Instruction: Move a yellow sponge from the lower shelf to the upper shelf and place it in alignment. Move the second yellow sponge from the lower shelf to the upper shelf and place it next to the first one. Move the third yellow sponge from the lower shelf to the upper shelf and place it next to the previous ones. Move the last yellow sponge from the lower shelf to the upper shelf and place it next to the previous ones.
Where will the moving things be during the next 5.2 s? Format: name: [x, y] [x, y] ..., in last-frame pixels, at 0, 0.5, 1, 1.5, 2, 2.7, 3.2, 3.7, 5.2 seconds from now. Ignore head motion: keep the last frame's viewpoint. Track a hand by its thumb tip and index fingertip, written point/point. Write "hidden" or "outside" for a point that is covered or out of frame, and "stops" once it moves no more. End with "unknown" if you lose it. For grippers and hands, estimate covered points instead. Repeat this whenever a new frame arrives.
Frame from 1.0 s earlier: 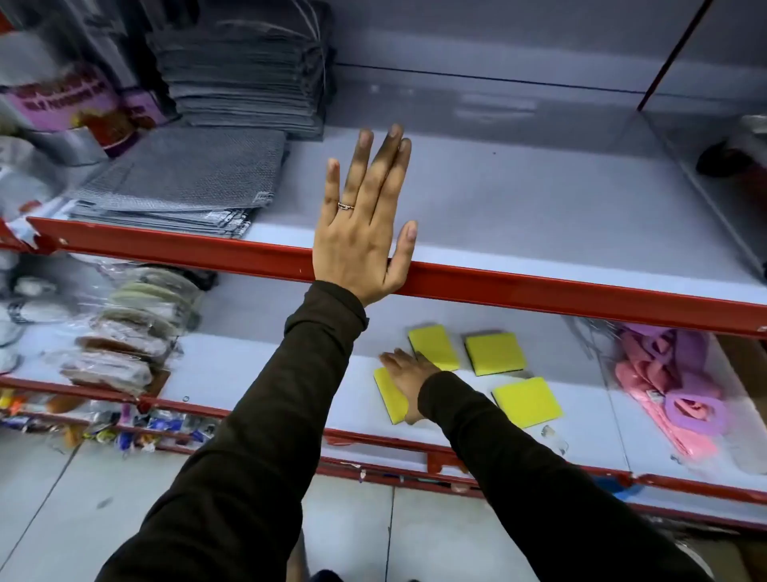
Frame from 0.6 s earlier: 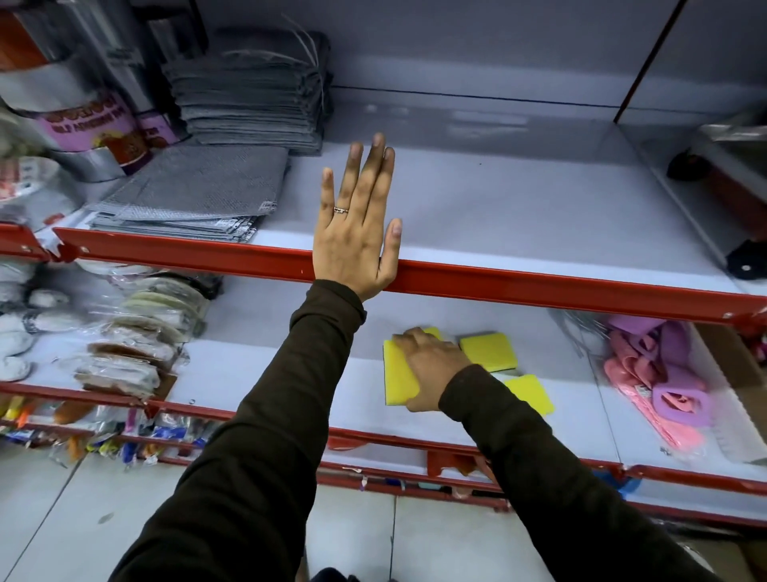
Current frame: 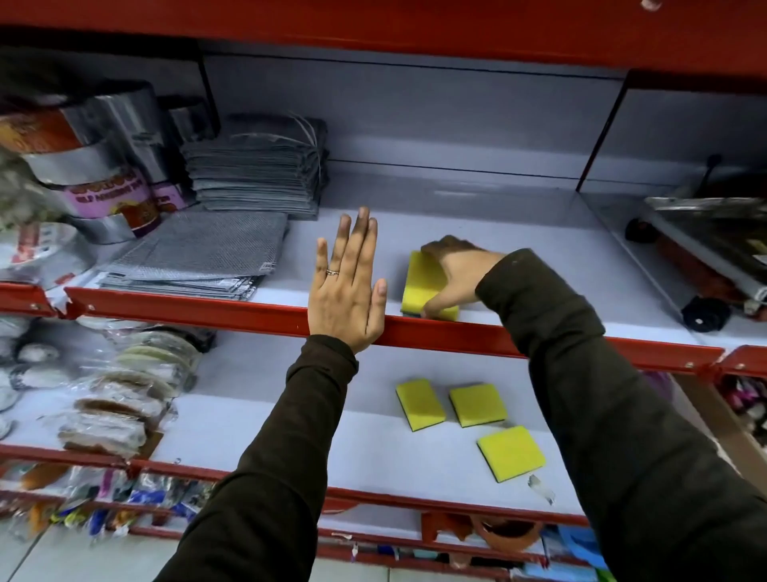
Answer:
yellow sponge: [421, 403] [421, 403] [417, 408] [434, 372] [481, 294] stops
yellow sponge: [477, 404] [477, 404] [477, 404] [477, 404] [477, 404] [470, 400] [426, 429] [542, 269] [545, 301]
yellow sponge: [511, 452] [511, 452] [511, 452] [511, 452] [511, 452] [511, 452] [511, 452] [511, 452] [513, 409]
right hand: [424, 314]/[434, 255] [419, 445]/[409, 398] [430, 424]/[422, 374] [441, 409]/[436, 321] [483, 318]/[482, 247] [449, 405]/[500, 386] [431, 455]/[410, 384] [536, 300]/[537, 225] [523, 450]/[525, 392]

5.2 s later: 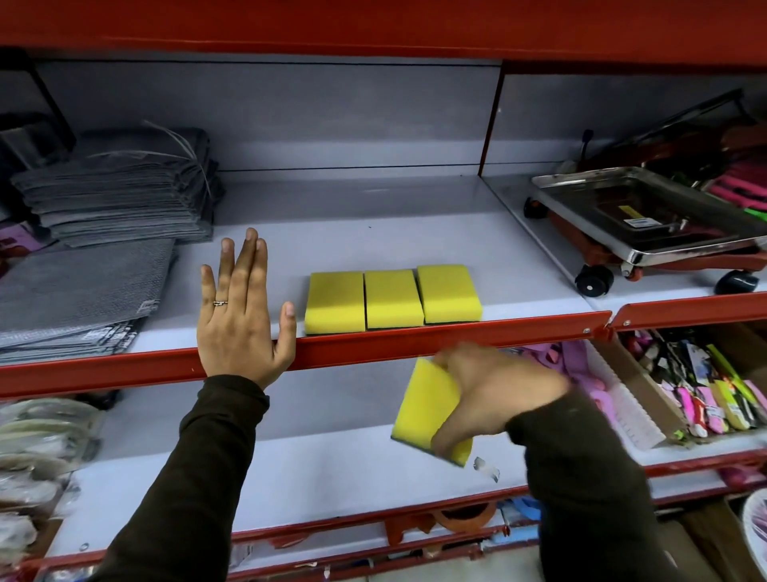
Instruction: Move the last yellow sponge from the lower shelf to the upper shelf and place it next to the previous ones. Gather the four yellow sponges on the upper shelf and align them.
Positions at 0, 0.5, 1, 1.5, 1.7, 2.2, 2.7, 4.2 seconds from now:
yellow sponge: [336, 302] [336, 302] [336, 302] [329, 306] [323, 310] stops
yellow sponge: [393, 299] [393, 299] [393, 299] [391, 299] [386, 305] stops
yellow sponge: [448, 294] [448, 294] [448, 294] [448, 294] [448, 294] [448, 294] [454, 292] [434, 302]
yellow sponge: [431, 412] [500, 279] [511, 289] [511, 289] [511, 289] [511, 289] [514, 287] [489, 299]
left hand: [284, 298]/[248, 239] [284, 299]/[250, 239] [291, 301]/[275, 254] [319, 338]/[323, 311] [317, 339]/[321, 316] [324, 334]/[324, 314] [471, 317]/[452, 305] [441, 333]/[428, 315]
right hand: [440, 457]/[442, 392] [520, 293]/[496, 242] [471, 335]/[451, 273] [414, 347]/[391, 303] [410, 352]/[383, 310] [406, 355]/[385, 305] [511, 339]/[500, 295] [490, 341]/[480, 304]

